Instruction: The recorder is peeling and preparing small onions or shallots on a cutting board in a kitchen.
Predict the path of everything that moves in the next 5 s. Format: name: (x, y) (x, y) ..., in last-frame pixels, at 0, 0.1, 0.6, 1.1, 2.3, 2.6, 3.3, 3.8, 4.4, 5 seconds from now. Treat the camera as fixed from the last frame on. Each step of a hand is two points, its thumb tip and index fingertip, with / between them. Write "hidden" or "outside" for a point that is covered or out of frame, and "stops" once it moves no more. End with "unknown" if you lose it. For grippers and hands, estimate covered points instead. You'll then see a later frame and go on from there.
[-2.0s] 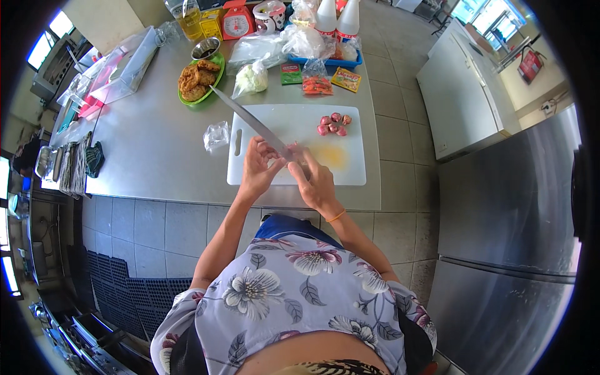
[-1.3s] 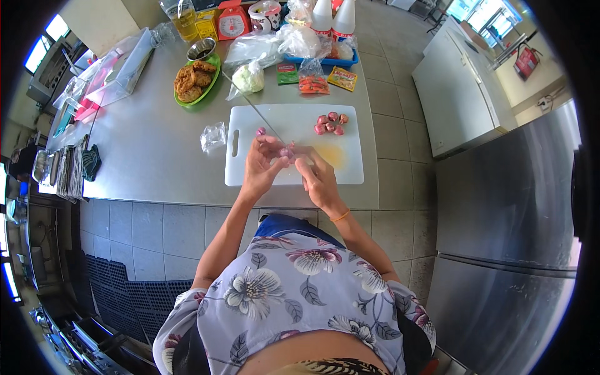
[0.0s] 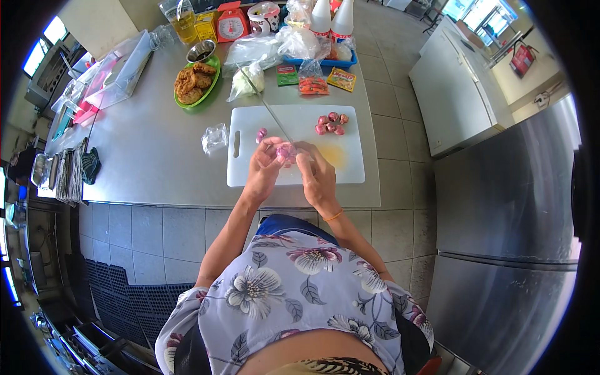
long kitchen knife with black handle: (277, 122) (276, 120) (278, 120) (285, 126) (284, 120) (275, 124) (302, 122) (265, 130) (286, 122) (267, 128)
right hand: (300, 155)/(299, 147) (300, 155)/(299, 147) (299, 152)/(298, 144) (306, 159)/(303, 149) (302, 152)/(297, 144) (302, 156)/(293, 148) (312, 148)/(309, 143) (295, 162)/(297, 147) (305, 152)/(301, 141) (295, 162)/(297, 146)

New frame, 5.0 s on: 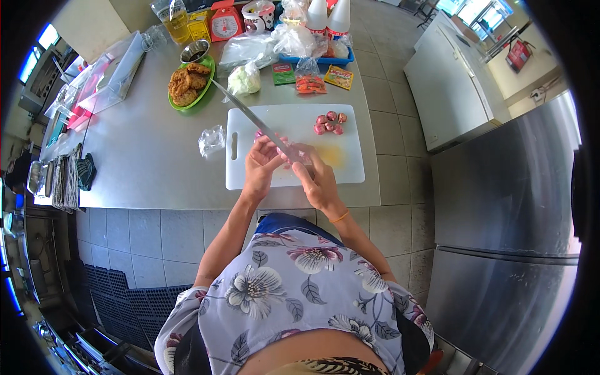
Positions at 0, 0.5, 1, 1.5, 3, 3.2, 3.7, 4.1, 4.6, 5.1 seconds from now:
long kitchen knife with black handle: (265, 130) (271, 128) (292, 128) (322, 133) (294, 103) (292, 103) (264, 121) (266, 128) (280, 130) (286, 116)
small purple shallot: (281, 152) (283, 151) (270, 149) (249, 144) (257, 141) stops
small purple shallot: (319, 128) (319, 128) (319, 128) (319, 128) (284, 148) (282, 151) (278, 149) (283, 154) (288, 153) (288, 147)
left hand: (285, 157)/(277, 135) (286, 158)/(279, 140) (273, 154)/(266, 136) (254, 152)/(248, 135) (277, 140)/(288, 143) (273, 141)/(286, 144) (269, 143)/(278, 133) (283, 156)/(285, 138) (284, 151)/(285, 141) (285, 145)/(289, 135)
right hand: (295, 164)/(296, 148) (296, 159)/(295, 148) (309, 152)/(304, 156) (329, 155)/(338, 155) (289, 141)/(285, 138) (285, 146)/(281, 143) (290, 161)/(292, 146) (294, 170)/(299, 150) (301, 164)/(302, 150) (295, 155)/(305, 150)

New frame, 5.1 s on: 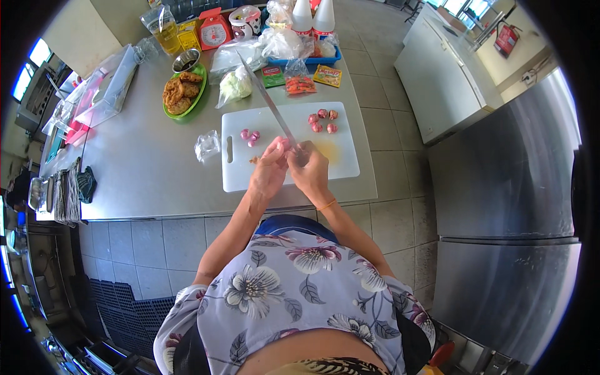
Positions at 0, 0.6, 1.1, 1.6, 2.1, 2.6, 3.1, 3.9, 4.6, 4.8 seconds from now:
long kitchen knife with black handle: (277, 116) (290, 119) (266, 128) (271, 130) (273, 130) (287, 125) (285, 128) (252, 132) (273, 116) (252, 121)
small purple shallot: (282, 146) (261, 138) (276, 145) (279, 150) (280, 152) (278, 149) (266, 142) (269, 151) (269, 145) (271, 146)
left hand: (279, 145)/(282, 136) (255, 139)/(263, 130) (275, 147)/(273, 136) (283, 154)/(277, 145) (282, 152)/(277, 143) (280, 153)/(276, 142) (264, 146)/(264, 130) (272, 150)/(269, 136) stops
right hand: (289, 153)/(298, 148) (296, 153)/(303, 155) (290, 154)/(294, 142) (293, 156)/(286, 145) (290, 155)/(287, 144) (304, 144)/(295, 156) (299, 145)/(293, 154) (275, 160)/(279, 139) (289, 146)/(289, 135) (280, 154)/(282, 139)

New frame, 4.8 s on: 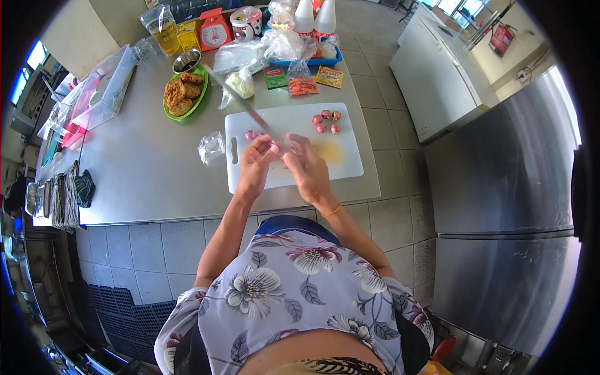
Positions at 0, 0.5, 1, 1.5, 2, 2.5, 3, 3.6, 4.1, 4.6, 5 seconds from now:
long kitchen knife with black handle: (261, 122) (264, 127) (279, 124) (285, 127) (265, 134) (297, 124) (277, 124) (281, 119) (266, 118) (278, 120) (283, 114)
small purple shallot: (277, 146) (277, 149) (279, 148) (278, 146) (281, 152) (285, 143) (285, 144) (285, 138) (280, 140) (277, 136) (271, 129)
left hand: (276, 148)/(276, 136) (279, 150)/(279, 137) (281, 152)/(283, 137) (282, 153)/(280, 142) (285, 155)/(288, 141) (286, 148)/(286, 137) (285, 146)/(284, 136) (286, 141)/(284, 131) (281, 142)/(280, 129) (278, 142)/(277, 130) (272, 135)/(273, 122)
right hand: (290, 154)/(291, 140) (287, 157)/(290, 140) (296, 152)/(293, 142) (300, 153)/(299, 146) (293, 165)/(296, 144) (309, 152)/(303, 140) (298, 154)/(299, 137) (299, 148)/(297, 137) (290, 149)/(295, 131) (293, 142)/(286, 132) (296, 142)/(292, 129)

